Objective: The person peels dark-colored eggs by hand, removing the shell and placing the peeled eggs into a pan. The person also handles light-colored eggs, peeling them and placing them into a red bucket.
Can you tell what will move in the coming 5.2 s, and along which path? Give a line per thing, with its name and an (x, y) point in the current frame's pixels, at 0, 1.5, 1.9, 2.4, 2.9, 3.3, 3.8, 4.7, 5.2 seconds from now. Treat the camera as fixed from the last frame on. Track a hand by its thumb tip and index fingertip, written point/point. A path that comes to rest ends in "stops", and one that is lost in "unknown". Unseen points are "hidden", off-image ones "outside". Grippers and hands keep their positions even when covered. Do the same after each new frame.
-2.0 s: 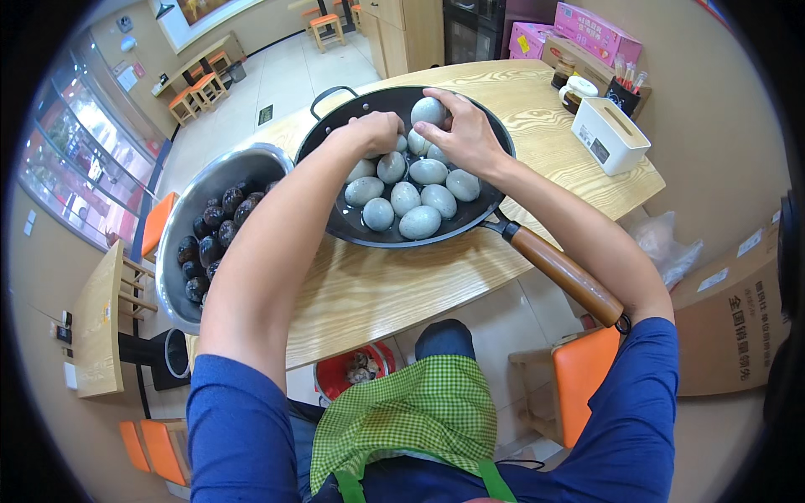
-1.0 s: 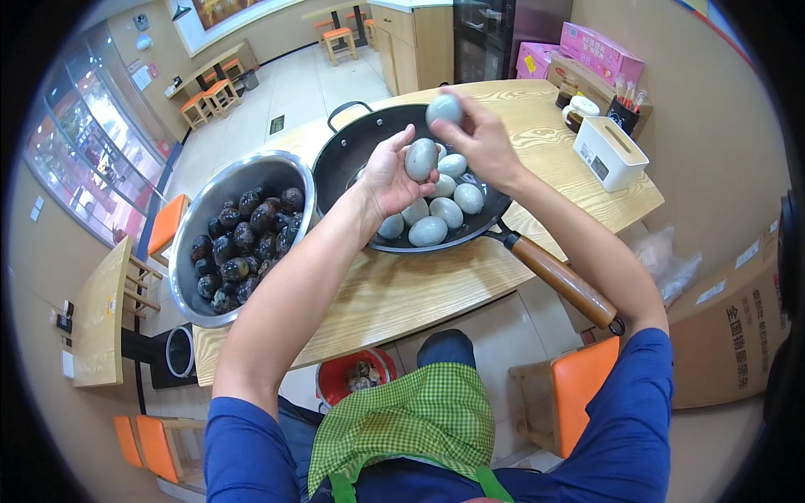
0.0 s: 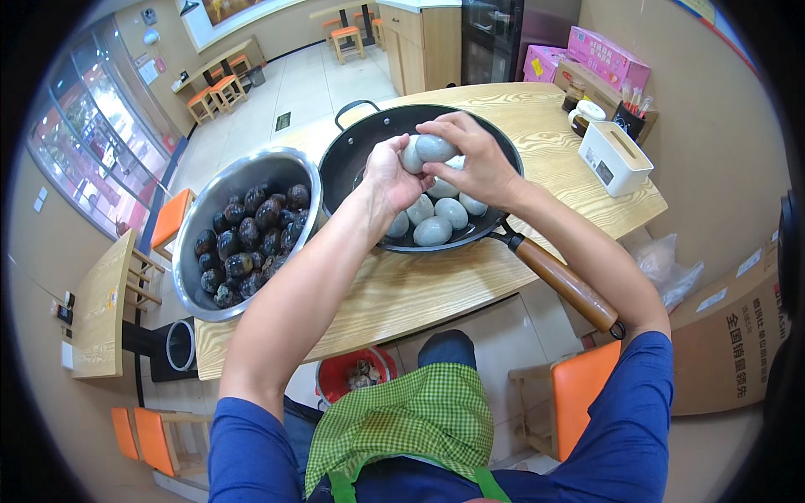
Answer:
pale blue-green egg: (411, 155) (418, 152) (410, 160) (407, 178) (340, 250) (252, 354) (273, 346) (294, 400) (288, 402)
pale blue-green egg: (435, 147) (444, 136) (461, 138) hidden hidden hidden hidden hidden hidden
left hand: (400, 135)/(420, 135) (398, 131)/(427, 135) (391, 139)/(416, 147) (424, 178)/(416, 169) (330, 260)/(329, 232) (250, 376)/(243, 354) (275, 399)/(270, 380) (290, 409)/(286, 382) (281, 410)/(280, 381)
right hand: (433, 161)/(425, 121) (436, 168)/(429, 127) (451, 155)/(459, 124) (420, 190)/(399, 153) (343, 276)/(340, 230) (271, 369)/(245, 339) (288, 362)/(268, 338) (302, 416)/(297, 385) (300, 420)/(289, 389)

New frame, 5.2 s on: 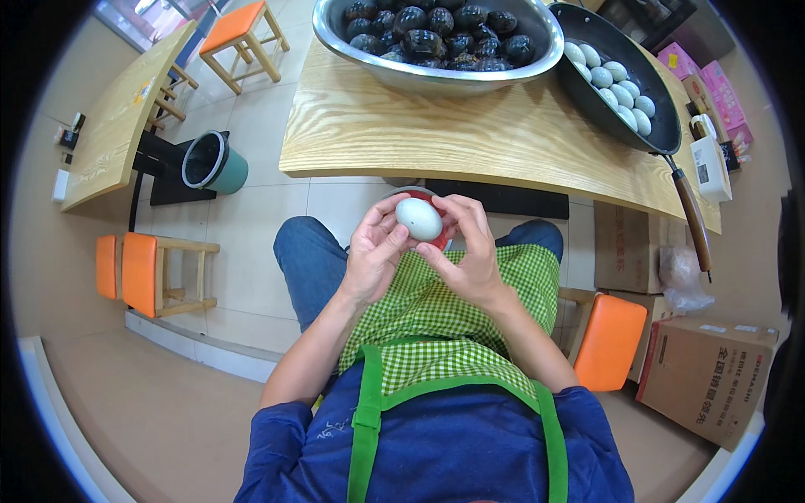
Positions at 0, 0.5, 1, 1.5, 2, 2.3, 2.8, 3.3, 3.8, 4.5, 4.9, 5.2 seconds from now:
pale blue-green egg: (419, 219) (417, 222) (413, 226) (414, 221) (386, 213) (381, 214) (389, 218) (402, 224) (406, 234) (394, 215) (400, 225) (409, 227)
left hand: (408, 226)/(405, 191) (417, 236)/(407, 202) (420, 242)/(414, 205) (420, 234)/(413, 202) (393, 217)/(383, 201) (385, 215)/(378, 203) (394, 221)/(387, 203) (408, 235)/(405, 205) (415, 248)/(414, 214) (407, 227)/(397, 201) (417, 240)/(401, 206) (417, 240)/(407, 206)
right hand: (424, 245)/(440, 200) (430, 230)/(435, 200) (426, 237)/(425, 201) (432, 223)/(425, 196) (429, 213)/(418, 205) (413, 209)/(410, 206) (404, 236)/(407, 226) (421, 230)/(408, 199) (428, 240)/(417, 213) (425, 209)/(416, 202) (415, 226)/(417, 224) (421, 231)/(418, 210)

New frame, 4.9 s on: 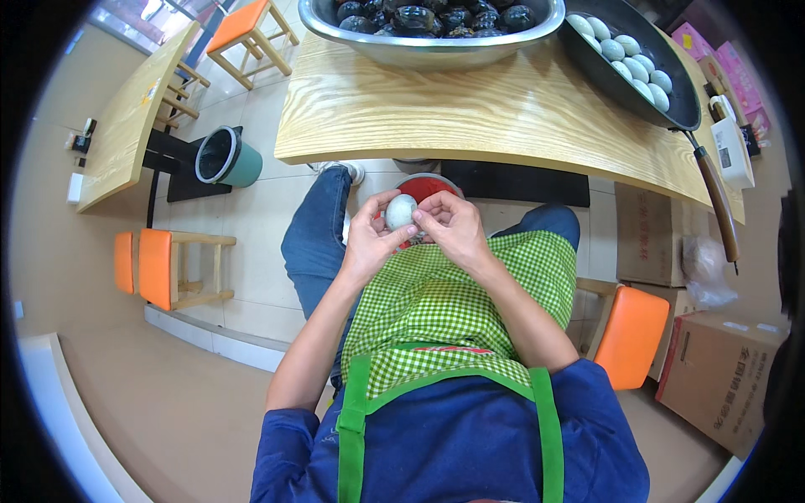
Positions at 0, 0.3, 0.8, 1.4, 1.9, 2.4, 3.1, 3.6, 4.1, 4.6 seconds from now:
right hand: (417, 214)/(420, 211) (423, 218)/(420, 196) (431, 220)/(424, 198) (423, 215)/(426, 216) (428, 223)/(427, 224) (428, 204)/(433, 201) (418, 215)/(418, 207) (421, 226)/(427, 217) (425, 224)/(421, 193) (424, 225)/(415, 193)

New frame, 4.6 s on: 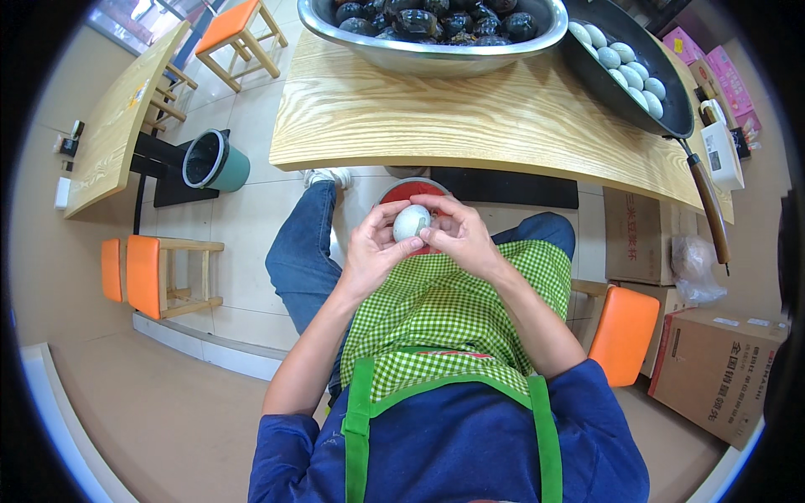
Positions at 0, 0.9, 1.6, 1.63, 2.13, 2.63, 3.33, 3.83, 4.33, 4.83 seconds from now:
pale blue-green egg: (411, 224) (408, 224) (404, 224) (404, 224) (398, 225) (391, 223) (400, 232) (405, 235) (390, 224) (389, 223)
left hand: (421, 242)/(411, 204) (419, 240)/(402, 207) (410, 240)/(399, 207) (410, 241)/(399, 208) (407, 234)/(395, 210) (393, 228)/(389, 211) (411, 242)/(403, 222) (407, 237)/(407, 219) (390, 222)/(389, 210) (389, 221)/(390, 211)
right hand: (424, 231)/(414, 200) (424, 227)/(412, 207) (418, 229)/(420, 233) (418, 229)/(420, 234) (429, 220)/(432, 225) (422, 217)/(422, 210) (424, 244)/(425, 237) (439, 220)/(442, 218) (425, 228)/(428, 224) (423, 217)/(427, 223)

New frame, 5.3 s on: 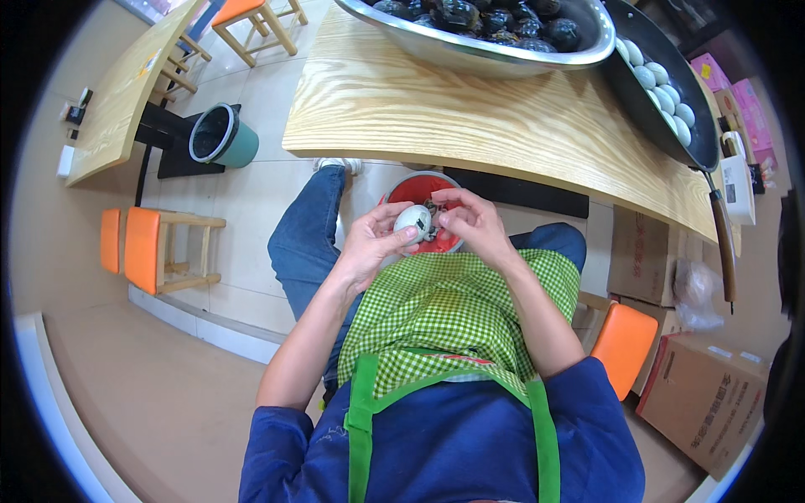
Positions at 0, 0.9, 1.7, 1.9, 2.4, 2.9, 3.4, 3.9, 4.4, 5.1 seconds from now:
pale blue-green egg: (413, 224) (430, 231) (425, 230) (422, 228) (419, 222) (397, 215) (418, 220) (419, 231) (419, 231) (416, 223)
left hand: (416, 229)/(414, 208) (438, 244)/(432, 213) (431, 239)/(426, 214) (428, 234)/(424, 213) (407, 215)/(417, 203) (380, 203)/(400, 199) (399, 203)/(423, 203) (424, 244)/(423, 212) (427, 240)/(427, 212) (406, 220)/(417, 210)
right hand: (441, 220)/(433, 198) (451, 235)/(438, 209) (446, 232)/(437, 209) (447, 231)/(437, 210) (449, 223)/(445, 213) (433, 217)/(432, 211) (431, 221)/(421, 198) (439, 231)/(426, 212) (444, 229)/(426, 213) (446, 216)/(438, 204)

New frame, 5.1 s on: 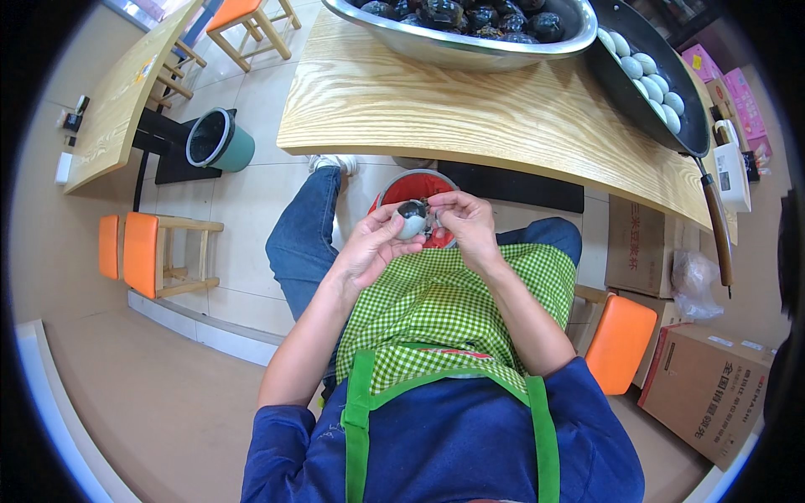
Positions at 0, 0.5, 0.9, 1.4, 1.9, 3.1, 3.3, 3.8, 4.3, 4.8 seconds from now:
pale blue-green egg: (410, 219) (406, 214) (412, 214) (415, 219) (418, 222) (419, 219) (419, 221) (414, 216) (409, 214) (390, 208)
left hand: (399, 216)/(411, 206) (411, 224)/(397, 202) (426, 231)/(408, 198) (428, 234)/(408, 206) (430, 239)/(412, 209) (431, 238)/(412, 205) (429, 237)/(414, 205) (412, 219)/(411, 202) (411, 215)/(412, 203) (385, 207)/(394, 203)
right hand: (439, 211)/(431, 200) (425, 210)/(425, 200) (426, 220)/(422, 200) (433, 223)/(423, 202) (436, 221)/(427, 205) (437, 220)/(430, 203) (441, 219)/(436, 207) (440, 214)/(438, 209) (440, 216)/(438, 212) (440, 201)/(435, 199)

